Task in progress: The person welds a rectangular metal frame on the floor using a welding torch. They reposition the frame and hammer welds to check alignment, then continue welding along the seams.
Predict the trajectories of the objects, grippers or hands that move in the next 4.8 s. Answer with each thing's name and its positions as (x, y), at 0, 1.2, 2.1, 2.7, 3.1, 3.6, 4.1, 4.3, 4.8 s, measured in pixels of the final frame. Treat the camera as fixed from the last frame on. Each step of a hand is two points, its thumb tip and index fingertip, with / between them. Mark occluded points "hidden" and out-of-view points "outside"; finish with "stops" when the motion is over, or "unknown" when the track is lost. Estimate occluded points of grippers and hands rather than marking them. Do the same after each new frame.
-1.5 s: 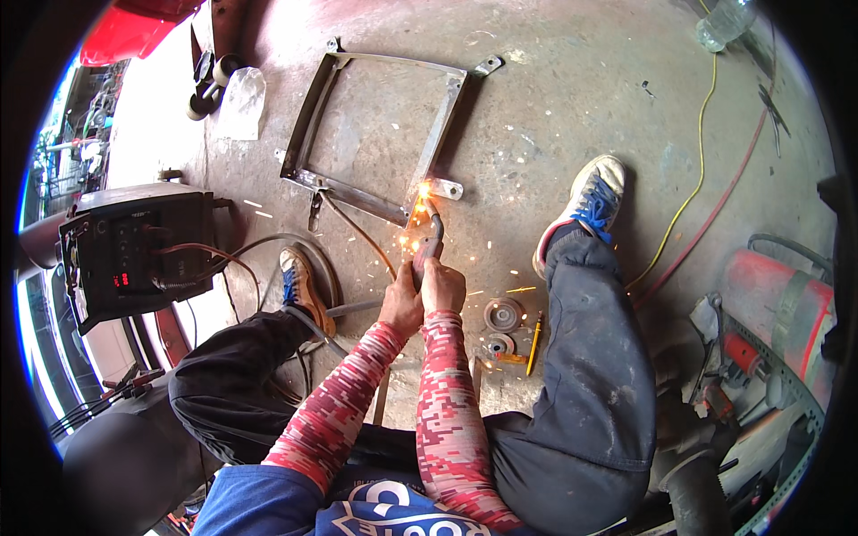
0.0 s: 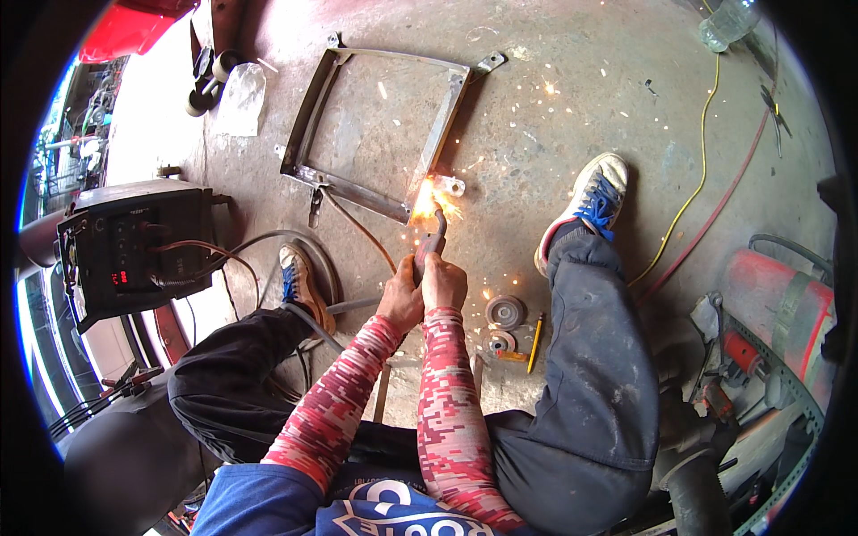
left hand: (435, 275)/(417, 255) (439, 266)/(418, 246) (436, 260)/(419, 249) (437, 265)/(419, 243) (440, 264)/(421, 247) (437, 260)/(420, 252) stops

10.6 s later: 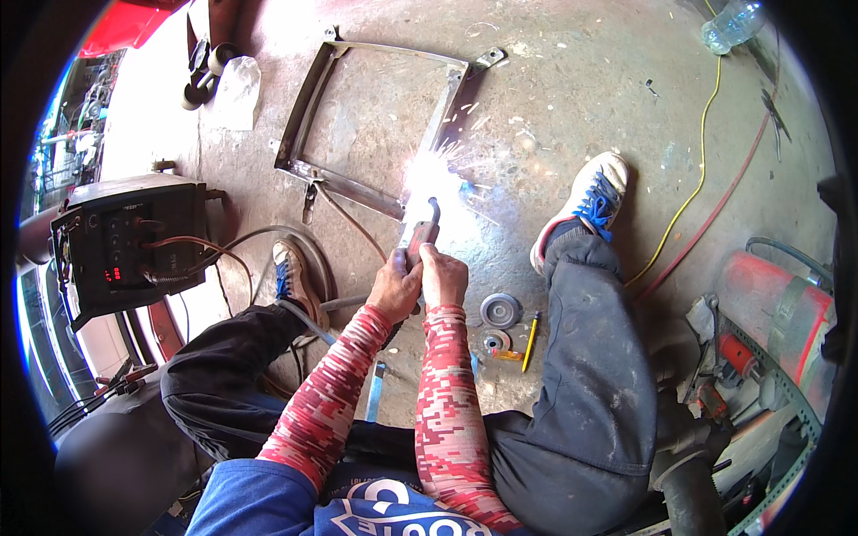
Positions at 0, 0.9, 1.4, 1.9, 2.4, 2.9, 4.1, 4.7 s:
welding torch with red handle: (425, 234) (397, 236) (107, 277) (121, 306) (118, 292) (107, 272) (124, 297) (116, 297)
left hand: (426, 257)/(413, 263) (404, 280)/(391, 255) (131, 313)/(138, 303) (138, 307)/(145, 315) (133, 311)/(137, 292) (128, 292)/(132, 275) (135, 296)/(154, 284) (129, 311)/(136, 297)
right hand: (429, 245)/(421, 264) (401, 240)/(390, 259) (308, 312)/(318, 318) (392, 326)/(405, 322) (399, 315)/(401, 298) (406, 325)/(416, 307) (412, 328)/(422, 317) (413, 325)/(423, 314)

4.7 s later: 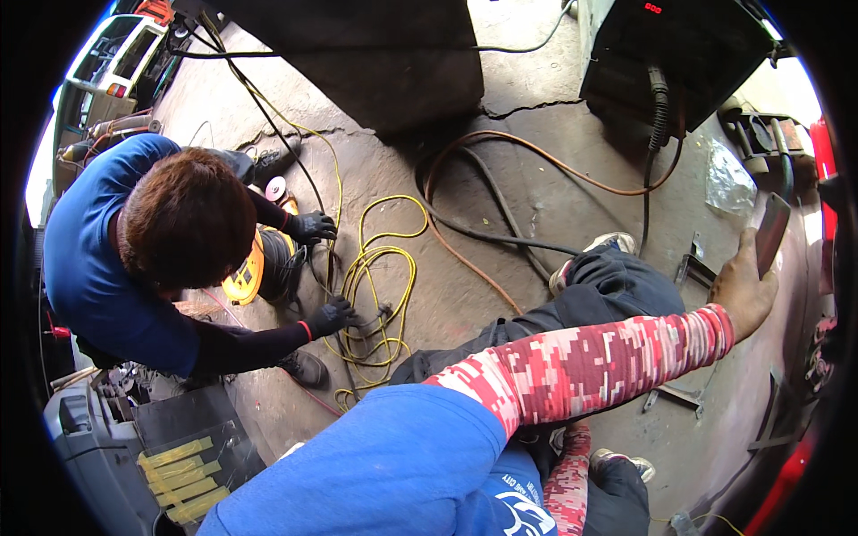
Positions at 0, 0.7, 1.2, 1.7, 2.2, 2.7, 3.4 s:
welding torch with red handle: (772, 228) (771, 233) (775, 234) (773, 233) (766, 222) (702, 143) (721, 125)
yellow power cord: (378, 288) (378, 288) (378, 288) (378, 288) (378, 288) (378, 288) (564, 471)
left hand: (764, 273)/(750, 232) (764, 276)/(753, 235) (764, 278)/(753, 237) (764, 278)/(754, 237) (762, 268)/(752, 236) (701, 138)/(701, 147) (713, 130)/(706, 137)
right hand: (574, 386)/(574, 382) (567, 377)/(568, 374) (567, 382)/(569, 379) (568, 387)/(569, 384) (578, 389)/(576, 386) outside (492, 460)/(489, 458)

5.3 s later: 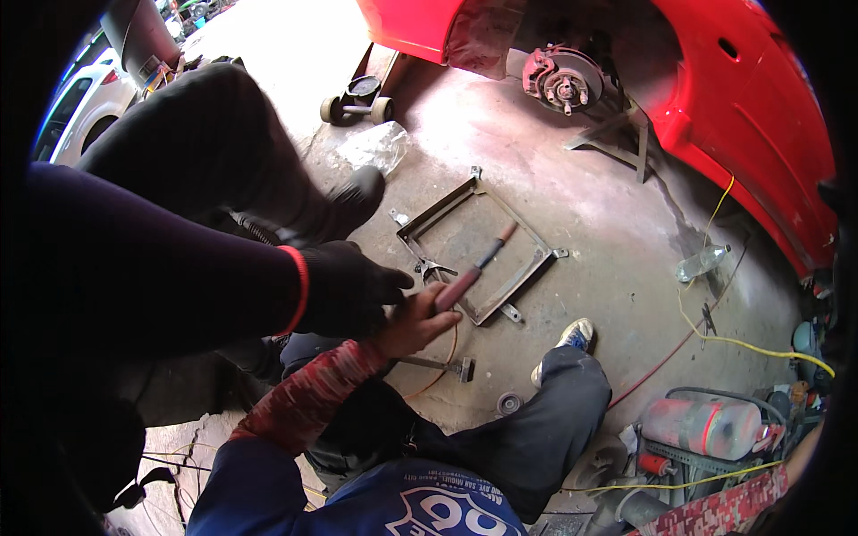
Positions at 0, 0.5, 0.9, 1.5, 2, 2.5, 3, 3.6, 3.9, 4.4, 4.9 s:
welding torch with red handle: (460, 285) (470, 356) (454, 359) (425, 294) (380, 256) (315, 256) (304, 254) (313, 256) (307, 258) stops
yellow power cord: hidden (691, 440) (641, 454) (626, 354) (624, 360) (618, 367) (617, 367) (618, 370) (621, 362) (630, 344) (625, 344)
left hand: (459, 318)/(454, 298) (463, 380)/(444, 370) (450, 381)/(430, 374) (425, 330)/(414, 309) (395, 284)/(388, 265) (337, 272)/(341, 279) (323, 274)/(328, 277) stops

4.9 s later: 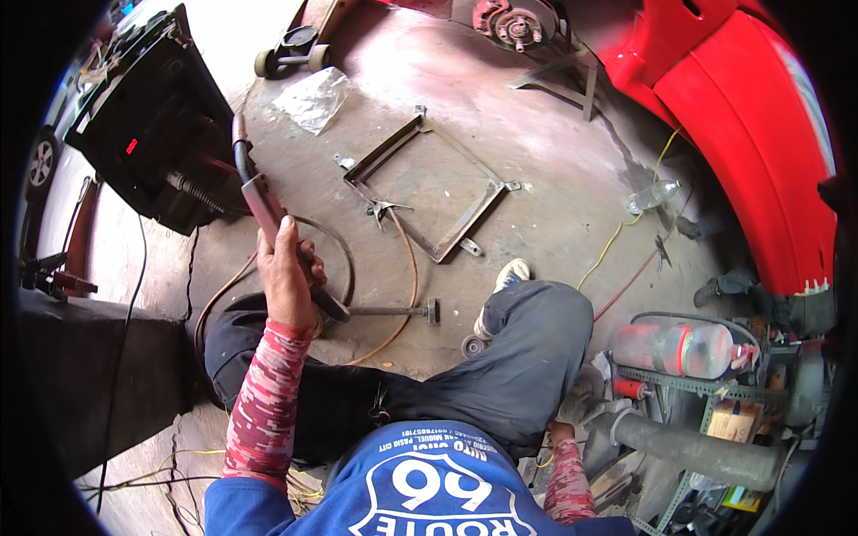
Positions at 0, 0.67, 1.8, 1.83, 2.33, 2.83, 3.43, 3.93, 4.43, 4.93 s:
welding torch with red handle: (263, 204) (298, 209) (460, 184) (466, 188) (477, 259) (497, 257) (493, 254) (493, 257) (493, 255) (496, 265)
rectangular metal frame: (428, 186) (428, 186) (428, 186) (428, 186) (428, 186) (428, 186) (386, 161) (396, 156) (396, 156) (403, 155)
metal hammer: (393, 311) (393, 311) (393, 311) (393, 311) (404, 321) (449, 269) (343, 248) (457, 178) (437, 228) (435, 171)
left hand: (287, 218)/(289, 217) (317, 226)/(318, 230) (432, 215)/(439, 214) (422, 221)/(429, 220) (385, 326)/(378, 324) (436, 277)/(420, 283) (340, 261)/(321, 266) (447, 198)/(435, 205) (434, 242)/(431, 249) (441, 184)/(441, 187)
right hand: (545, 427)/(544, 430) (535, 431)/(539, 431) (438, 206)/(421, 217) (444, 209)/(429, 219) (461, 273)/(463, 283) (477, 266)/(476, 278) (475, 263)/(477, 270) (474, 264)/(474, 270) (473, 264)/(476, 269) (475, 273)/(474, 275)

